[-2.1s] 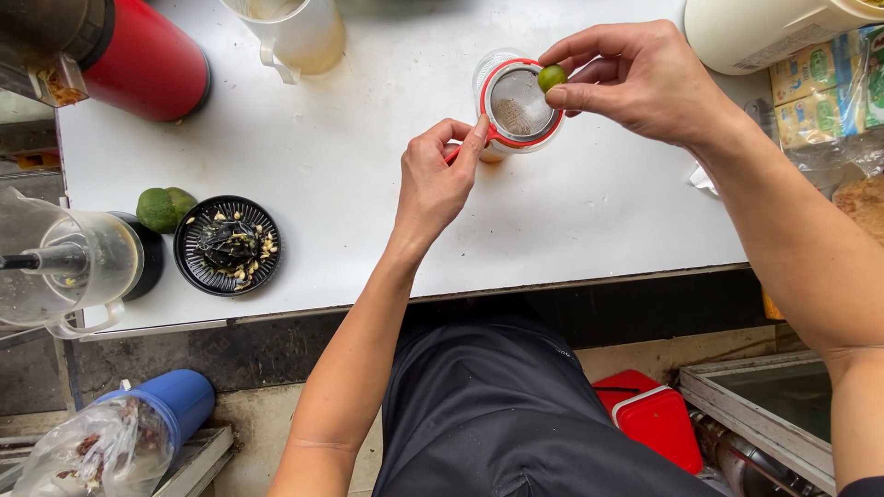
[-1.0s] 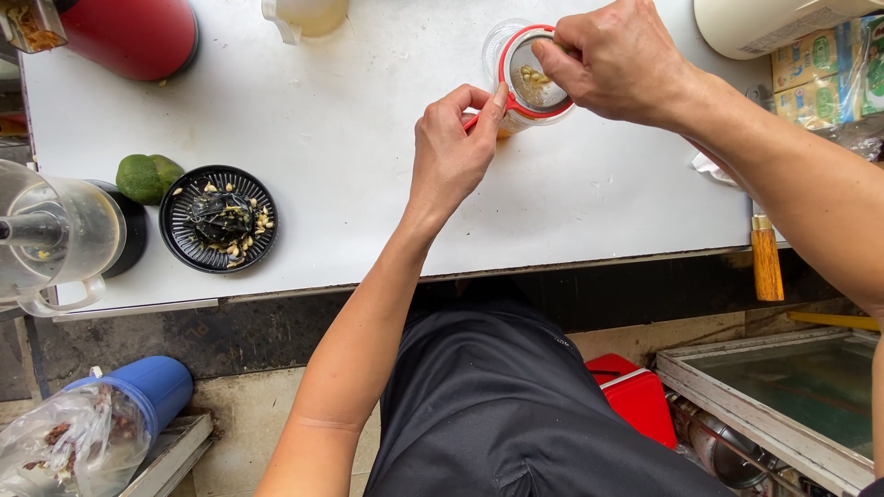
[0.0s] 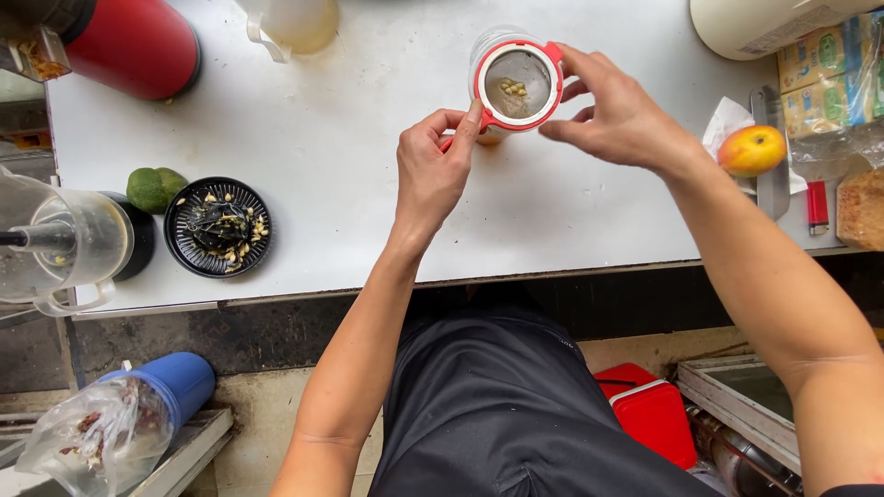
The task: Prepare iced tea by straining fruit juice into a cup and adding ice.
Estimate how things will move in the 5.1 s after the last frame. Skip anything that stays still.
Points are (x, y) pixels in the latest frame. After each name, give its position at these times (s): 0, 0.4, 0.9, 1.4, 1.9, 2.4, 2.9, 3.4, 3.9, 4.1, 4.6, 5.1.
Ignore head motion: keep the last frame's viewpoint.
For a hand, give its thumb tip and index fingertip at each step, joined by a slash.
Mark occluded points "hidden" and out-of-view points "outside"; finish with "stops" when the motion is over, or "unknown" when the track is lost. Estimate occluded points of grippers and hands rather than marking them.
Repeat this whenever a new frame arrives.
red-rimmed mesh strainer: (518, 86) (504, 106) (346, 223) (125, 185) (208, 262) hidden hidden hidden hidden hidden hidden hidden
small yellow-green lime: hidden hidden hidden (357, 239) (529, 373) outside outside (647, 469) (636, 445) (639, 438) (641, 438) (648, 429)
clear plastic cup of tea: (503, 113) (506, 87) (419, 117) (380, 225) (542, 362) outside outside (640, 461) (630, 436) (632, 430) (634, 432) (641, 424)
perforated metal ladle: hidden hidden hidden hidden hidden outside outside outside (660, 494) outside (714, 477) (672, 450)
red cooler's hinged lid: (653, 424) (653, 424) (653, 424) (653, 424) (653, 424) (653, 424) (653, 424) (653, 424) (659, 432) (678, 447) (714, 439) (722, 447)
left hand: (478, 107)/(484, 131) (464, 127)/(483, 144) (326, 233)/(358, 237) (139, 192)/(168, 207) (349, 301)/(323, 251) outside outside (638, 479)/(654, 455) (634, 453)/(642, 428) (637, 448)/(643, 422) (639, 450)/(645, 422) (646, 442)/(654, 415)
right hand: (542, 115)/(547, 58) (491, 136)/(509, 48) (414, 159)/(419, 79) (359, 256)/(391, 179) (504, 402)/(585, 342) outside outside outside (638, 463)/(627, 453) (667, 477)/(661, 471) (740, 481)/(737, 478) (645, 461)/(646, 459)

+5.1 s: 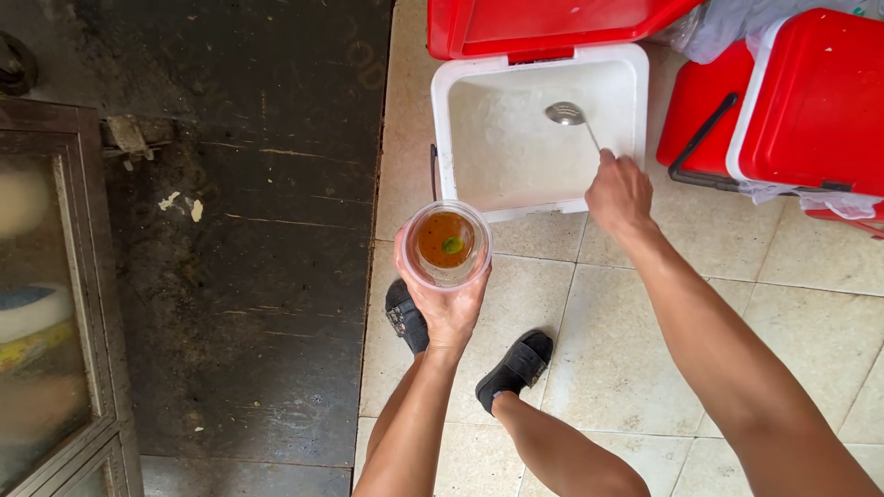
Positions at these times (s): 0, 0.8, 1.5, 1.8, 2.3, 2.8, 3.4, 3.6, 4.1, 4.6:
small yellow-green lime: (452, 246) (471, 209) hidden hidden hidden hidden hidden hidden hidden hidden
clear plastic cup of tea: (446, 244) (459, 207) (508, 189) (467, 189) (436, 192) (497, 182) (526, 172) (501, 173) (434, 223) outside
perforated metal ladle: (584, 127) (548, 155) (608, 160) (576, 122) (518, 174) (635, 136) (609, 185) (608, 122) (550, 145) hidden
red cooler's hinged lid: (552, 21) (552, 21) (552, 21) (552, 21) (552, 21) (552, 21) (552, 21) (552, 21) (552, 21) (551, 165)
left hand: (491, 253)/(416, 220) (505, 218)/(437, 180) (550, 207)/(488, 157) (519, 204)/(446, 162) (493, 203)/(412, 168) (544, 196)/(478, 151) (573, 193)/(510, 141) (552, 191)/(481, 144) (489, 242)/(394, 195) outside
right hand: (605, 174)/(605, 166) (579, 177)/(573, 174) (649, 231)/(645, 205) (588, 159)/(585, 151) (541, 181)/(536, 185) (680, 172)/(668, 163) (656, 269)/(661, 238) (620, 197)/(622, 172) (636, 55)/outside (761, 107)/(742, 43)

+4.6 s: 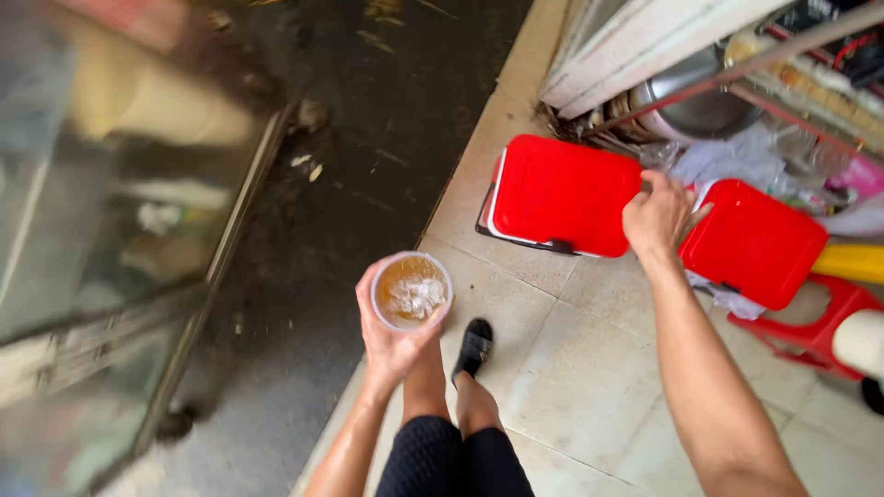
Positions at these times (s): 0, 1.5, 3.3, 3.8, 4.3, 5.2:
clear plastic cup of tea: (412, 291) outside outside stops
red cooler's hinged lid: (566, 195) (544, 198) stops
right hand: (643, 194)/(642, 171) outside unknown

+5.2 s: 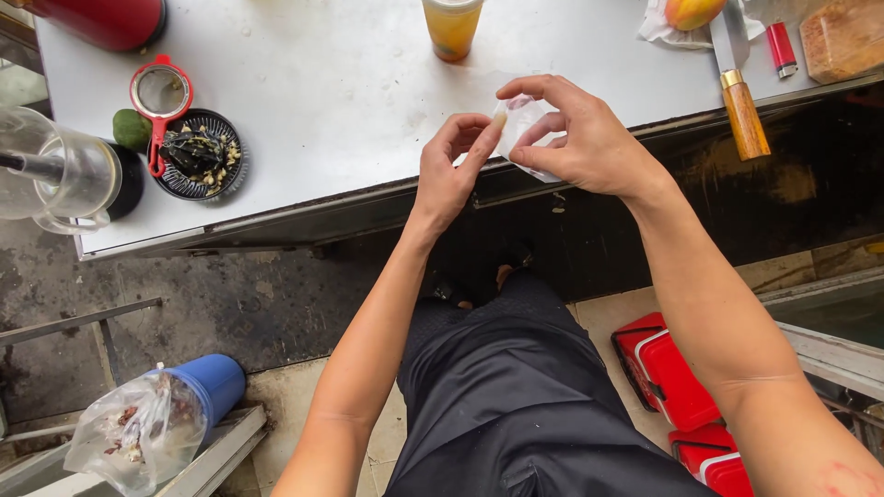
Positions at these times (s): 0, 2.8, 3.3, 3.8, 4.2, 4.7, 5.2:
clear plastic cup of tea: (452, 23) (452, 23) (452, 23) outside outside outside outside
small clear plastic bag: (528, 135) (342, 71) (318, 86) stops
clear plastic cup of tea: hidden hidden hidden outside outside outside (423, 12)
left hand: (492, 129)/(488, 123) (381, 48)/(371, 47) outside outside outside outside (460, 14)/outside

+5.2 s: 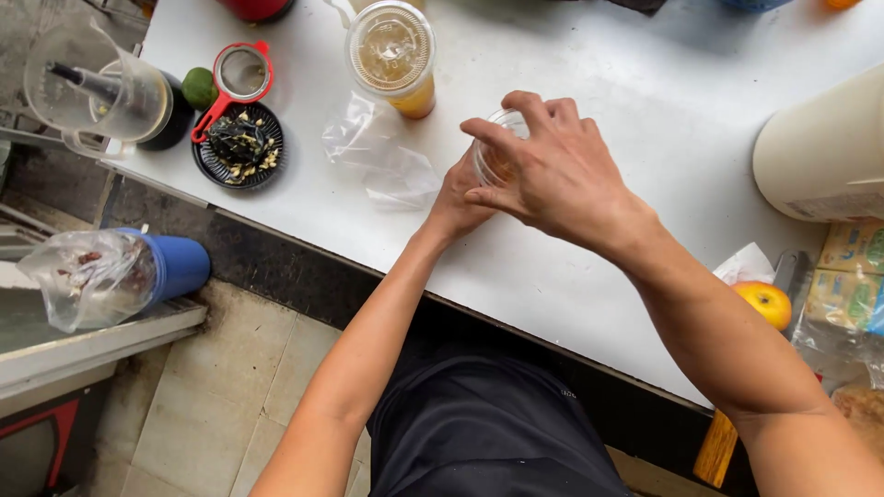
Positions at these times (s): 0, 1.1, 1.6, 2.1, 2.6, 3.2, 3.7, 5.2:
red-rimmed mesh strainer: (242, 75) (235, 73) (189, 58) (440, 155) (485, 166) (478, 168) (478, 168) (492, 176)
clear plastic cup of tea: (499, 155) (514, 172) (514, 172) (514, 172) (514, 172) (514, 172) (514, 172) (510, 157)
clear plastic cup lid: (506, 142) (599, 138) stops
small dark green lime: hidden hidden hidden hidden (513, 163) (498, 150) (502, 153) hidden
left hand: (521, 191)/(502, 136) (222, 117)/(215, 117) (149, 98)/(163, 121) (368, 183)/(387, 184) (439, 175)/(447, 194) (448, 173)/(452, 201) (451, 177)/(456, 208) (449, 185)/(450, 220)

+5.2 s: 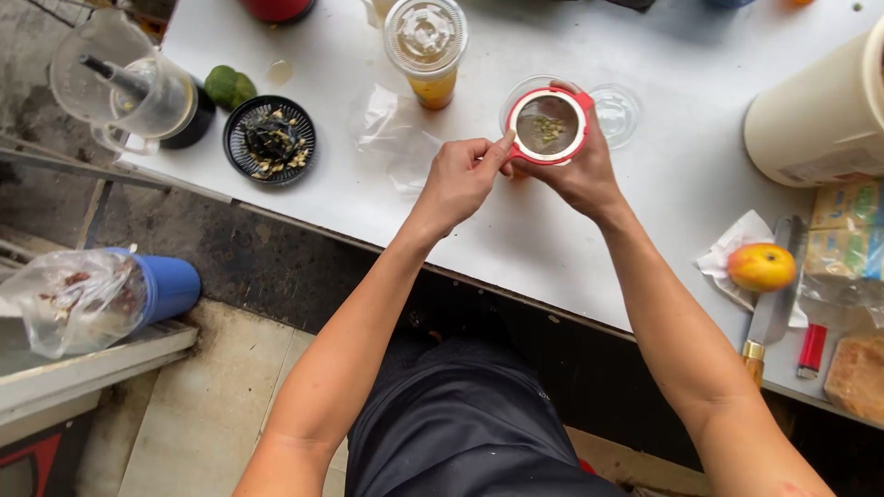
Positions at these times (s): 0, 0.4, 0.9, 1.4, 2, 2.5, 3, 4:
red-rimmed mesh strainer: (547, 126) (501, 147) (273, 99) (226, 79) hidden hidden hidden hidden
clear plastic cup of tea: (536, 131) (531, 137) (493, 157) (491, 269) outside outside outside (562, 494)
small dark green lime: hidden hidden (424, 184) (429, 283) outside outside outside outside
left hand: (507, 137)/(501, 176) (458, 163)/(463, 205) (236, 123)/(266, 155) (252, 113)/(230, 77) outside outside outside outside
right hand: (512, 166)/(552, 88) (500, 171)/(530, 97) (429, 186)/(478, 124) (413, 307)/(487, 248) outside outside outside outside

